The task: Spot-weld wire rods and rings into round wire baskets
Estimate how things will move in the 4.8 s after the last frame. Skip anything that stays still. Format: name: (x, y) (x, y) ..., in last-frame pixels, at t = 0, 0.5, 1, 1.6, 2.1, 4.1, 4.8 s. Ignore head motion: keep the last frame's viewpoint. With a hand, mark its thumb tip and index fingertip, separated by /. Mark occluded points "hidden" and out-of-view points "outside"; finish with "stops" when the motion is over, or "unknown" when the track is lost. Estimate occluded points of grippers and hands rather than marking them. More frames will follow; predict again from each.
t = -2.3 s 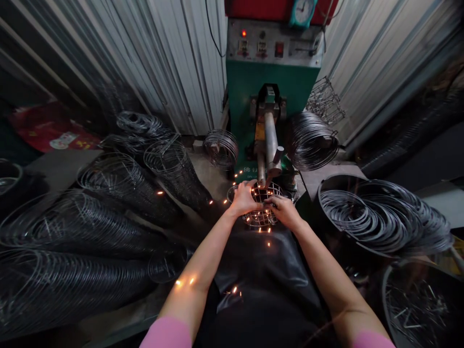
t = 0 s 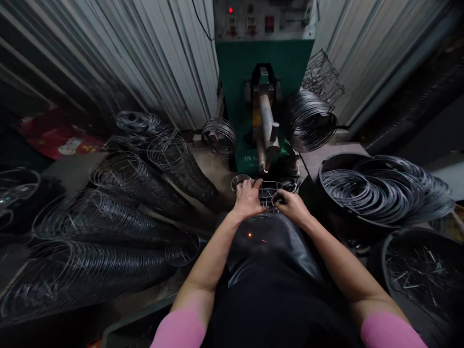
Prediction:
round wire basket: (267, 198) (267, 200) (264, 197) (266, 187) (263, 184) (266, 198) (264, 199)
left hand: (268, 208)/(263, 180) (268, 209)/(262, 181) (266, 204)/(260, 177) (264, 194)/(260, 168) (264, 187)/(257, 163) (259, 212)/(249, 182) (262, 208)/(255, 181)
right hand: (276, 202)/(272, 201) (274, 207)/(267, 202) (270, 203)/(263, 200) (268, 190)/(261, 190) (269, 184)/(262, 182) unknown

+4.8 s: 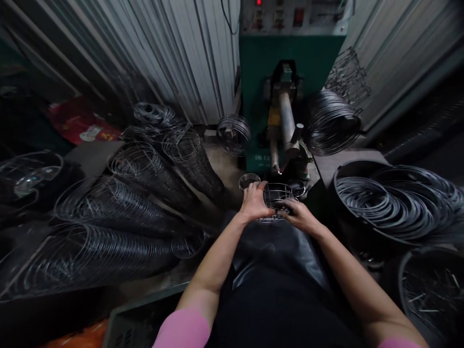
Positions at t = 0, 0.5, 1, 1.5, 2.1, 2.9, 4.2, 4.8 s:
round wire basket: (276, 202) (279, 193) (277, 188) (277, 179) (281, 189) (277, 188) (180, 243) (171, 244)
round wire basket: hidden hidden hidden hidden hidden hidden (253, 196) (246, 208)
left hand: (273, 211)/(268, 183) (275, 201)/(272, 175) (276, 191)/(271, 167) (276, 180)/(268, 159) (277, 191)/(269, 167) (275, 166)/(267, 171) (174, 234)/(179, 231) (209, 234)/(208, 225)
right hand: (279, 210)/(273, 205) (283, 200)/(274, 199) (284, 190)/(275, 187) (290, 195)/(287, 193) (287, 236)/(284, 239) (283, 167)/(281, 170) (258, 193)/(261, 195) (256, 209)/(262, 210)

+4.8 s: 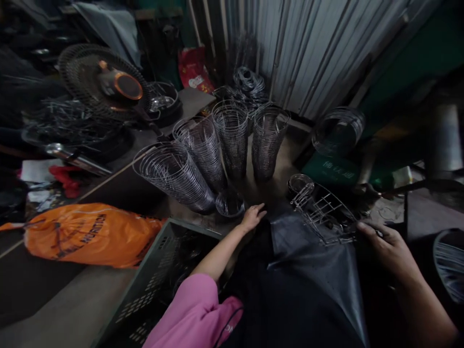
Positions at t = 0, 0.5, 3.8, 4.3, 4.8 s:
round wire basket: (324, 214) (312, 255) (319, 253) stops
small wire ring with crossbars: hidden hidden (343, 139) (340, 129) (281, 228)
left hand: (264, 213)/(263, 205) (326, 231)/(323, 224) (356, 159)/(342, 149) (344, 121)/(337, 119) (295, 224)/(298, 220)
right hand: (357, 224)/(356, 228) (375, 274)/(370, 274) unknown

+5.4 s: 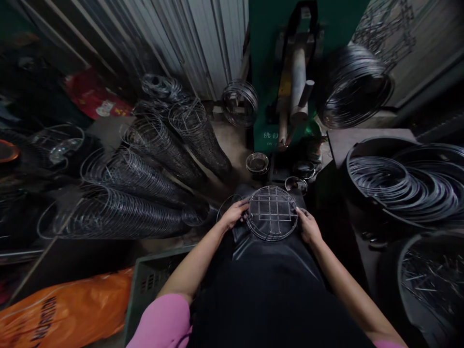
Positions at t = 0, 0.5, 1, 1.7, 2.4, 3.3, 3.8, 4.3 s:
small wire ring with crossbars: (231, 214) (233, 210) (230, 210) (231, 212) (239, 209) (238, 212) (255, 178) (274, 189)
left hand: (250, 206)/(252, 199) (250, 208)/(249, 198) (249, 229)/(252, 202) (255, 237)/(251, 203) (253, 207)/(253, 197) (259, 232)/(249, 196) (229, 175)/(234, 168) (252, 192)/(253, 181)
right hand: (295, 208)/(293, 212) (295, 208)/(293, 204) (294, 213)/(292, 204) (295, 215)/(293, 208) (298, 210)/(294, 203) (295, 214)/(296, 206) (275, 210)/(270, 205) (295, 203)/(294, 193)

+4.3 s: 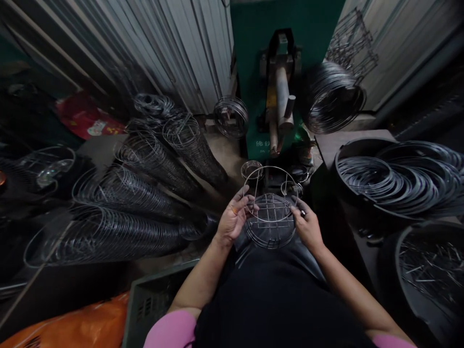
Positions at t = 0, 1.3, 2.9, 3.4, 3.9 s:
round wire basket: (270, 221) (271, 218) (270, 223) (253, 227) (256, 248)
large plain wire ring: (270, 223) (271, 221) (270, 225) (254, 227) (257, 247)
small wire ring with crossbars: (270, 194) (271, 216) (270, 221) (257, 220) hidden
left hand: (249, 199)/(249, 188) (256, 216)/(253, 205) (276, 202)/(272, 204) (259, 206)/(260, 210) (255, 228)/(254, 209)
right hand: (291, 206)/(289, 196) (292, 211)/(290, 206) (303, 213)/(302, 209) unknown

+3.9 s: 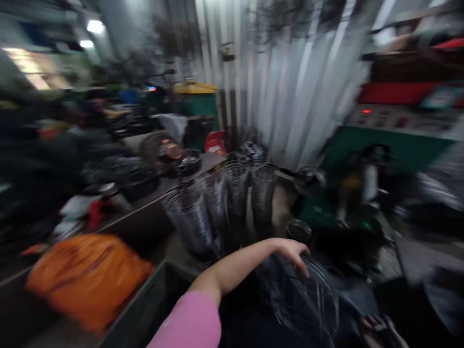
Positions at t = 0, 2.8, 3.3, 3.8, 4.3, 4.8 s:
round wire basket: (306, 298) hidden (324, 259) (316, 252) (315, 256) (341, 253)
right hand: (380, 309)/(371, 302) (356, 326)/(354, 316) (366, 331)/(360, 318) unknown

